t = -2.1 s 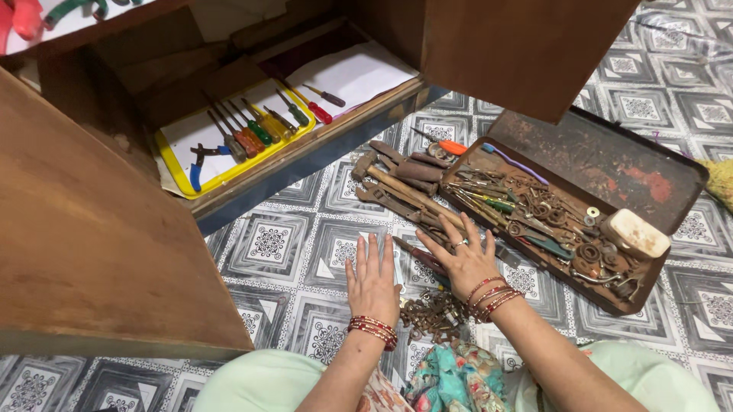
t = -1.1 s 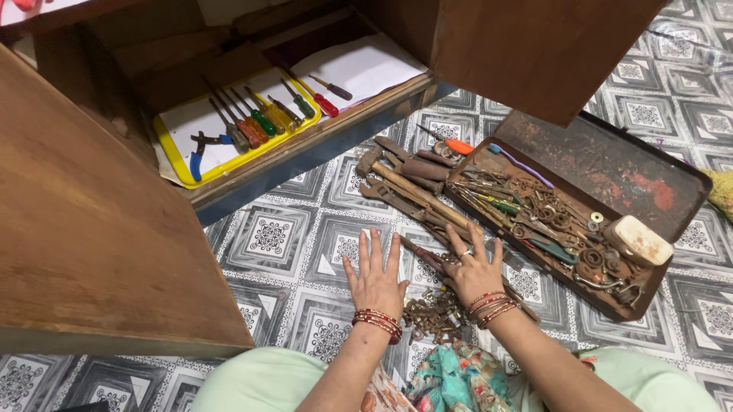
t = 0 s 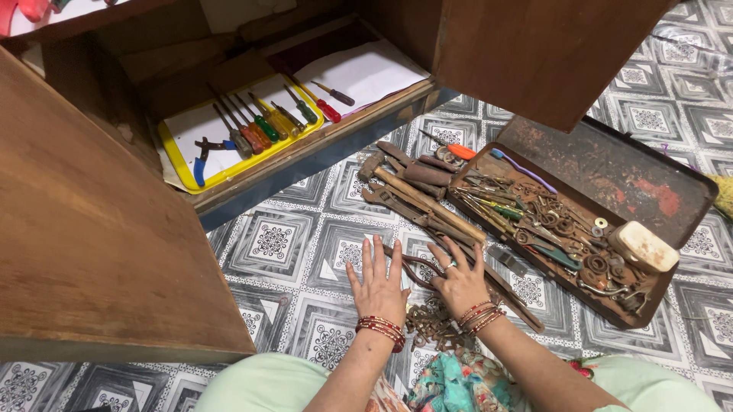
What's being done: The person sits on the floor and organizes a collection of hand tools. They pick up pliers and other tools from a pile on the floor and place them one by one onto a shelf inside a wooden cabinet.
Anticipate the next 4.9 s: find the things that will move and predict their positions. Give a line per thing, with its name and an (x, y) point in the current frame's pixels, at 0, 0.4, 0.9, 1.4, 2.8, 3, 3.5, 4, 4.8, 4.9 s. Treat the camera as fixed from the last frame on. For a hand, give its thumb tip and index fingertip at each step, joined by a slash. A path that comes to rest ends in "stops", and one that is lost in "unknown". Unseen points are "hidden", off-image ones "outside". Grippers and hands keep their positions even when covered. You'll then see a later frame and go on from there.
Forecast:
pliers with dark red handles: (412, 265) (412, 261) (412, 217) (413, 102) outside outside outside outside outside hidden
left hand: (408, 293)/(397, 241) (409, 293)/(395, 240) (408, 259)/(388, 208) (398, 170)/(367, 109) (376, 32)/outside (370, 32)/outside (371, 47)/outside (369, 48)/outside (389, 135)/(368, 69) (391, 153)/(372, 90)
right hand: (437, 285)/(439, 288) (437, 288)/(438, 279) (430, 246)/(433, 237) (433, 141)/(437, 132) outside outside outside outside (407, 118)/(390, 72) (412, 139)/(391, 95)

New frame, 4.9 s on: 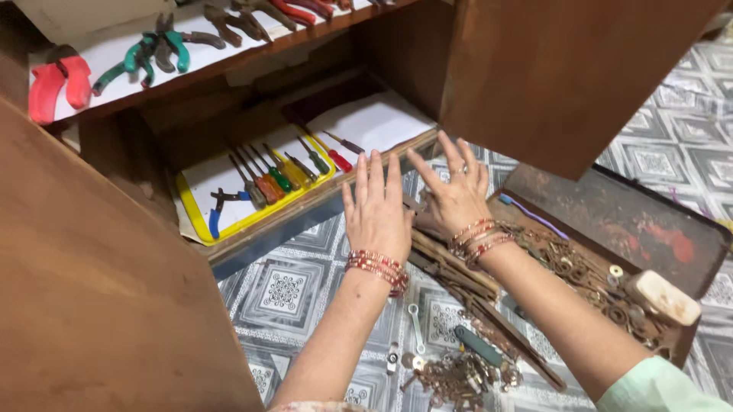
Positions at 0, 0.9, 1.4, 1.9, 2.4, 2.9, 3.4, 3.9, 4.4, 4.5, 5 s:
left hand: (409, 213)/(391, 153) (434, 345)/(423, 293) (433, 341)/(418, 291) (434, 335)/(417, 289) (434, 331)/(415, 286) (434, 329)/(414, 285) stops
right hand: (429, 195)/(408, 154) (458, 328)/(439, 294) (457, 328)/(443, 294) (455, 319)/(448, 286) (465, 305)/(466, 278) (469, 303)/(468, 283) (469, 299)/(472, 284) (457, 309)/(459, 303) (452, 305)/(457, 290) (455, 303)/(460, 286) (455, 309)/(459, 291)

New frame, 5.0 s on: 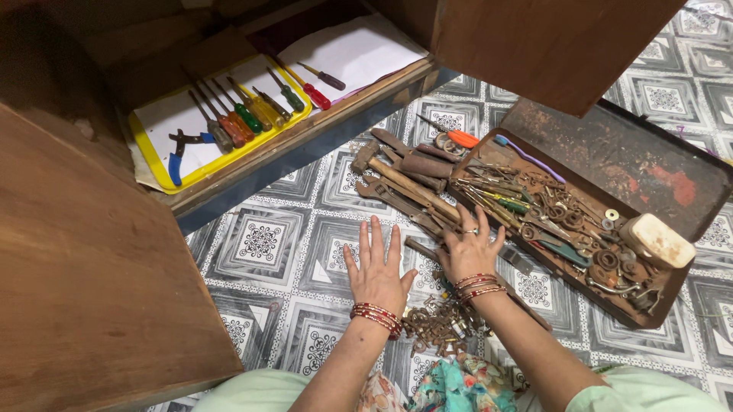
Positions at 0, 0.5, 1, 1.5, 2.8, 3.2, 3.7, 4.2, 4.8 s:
wooden-handled hammer: (409, 184) (409, 184) (409, 184) (409, 184) (412, 197) (404, 202) (396, 198) (403, 205) (396, 186)
left hand: (416, 273)/(394, 226) (416, 272)/(394, 225) (417, 273)/(394, 224) (417, 272)/(393, 223) (419, 271)/(396, 222) (417, 270)/(395, 225) (411, 267)/(395, 229) (415, 263)/(398, 224) (413, 254)/(394, 212)
right hand: (440, 255)/(446, 237) (449, 242)/(453, 248) (433, 266)/(433, 232) (435, 258)/(444, 235) (462, 250)/(472, 238) (439, 263)/(453, 249) (426, 248)/(441, 236) (433, 253)/(452, 244) (428, 240)/(444, 234)

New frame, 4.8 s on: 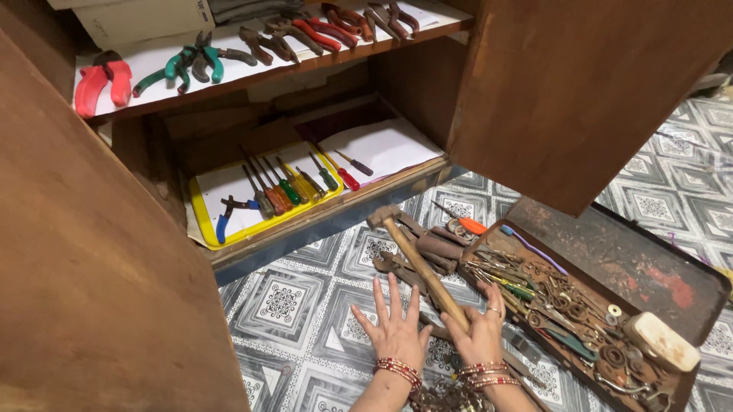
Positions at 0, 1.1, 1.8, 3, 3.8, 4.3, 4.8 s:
wooden-handled hammer: (418, 263) (371, 154) (371, 157) (360, 152) stops
left hand: (430, 331)/(414, 288) (396, 237)/(382, 203) (397, 244)/(384, 208) (380, 239)/(377, 204) (372, 240)/(375, 205) (391, 278)/(387, 233) (418, 339)/(413, 286)
right hand: (444, 319)/(460, 314) (389, 187)/(402, 182) (399, 212)/(409, 190) (384, 212)/(384, 187) (393, 226)/(386, 197) (424, 269)/(413, 237) (475, 328)/(456, 287)

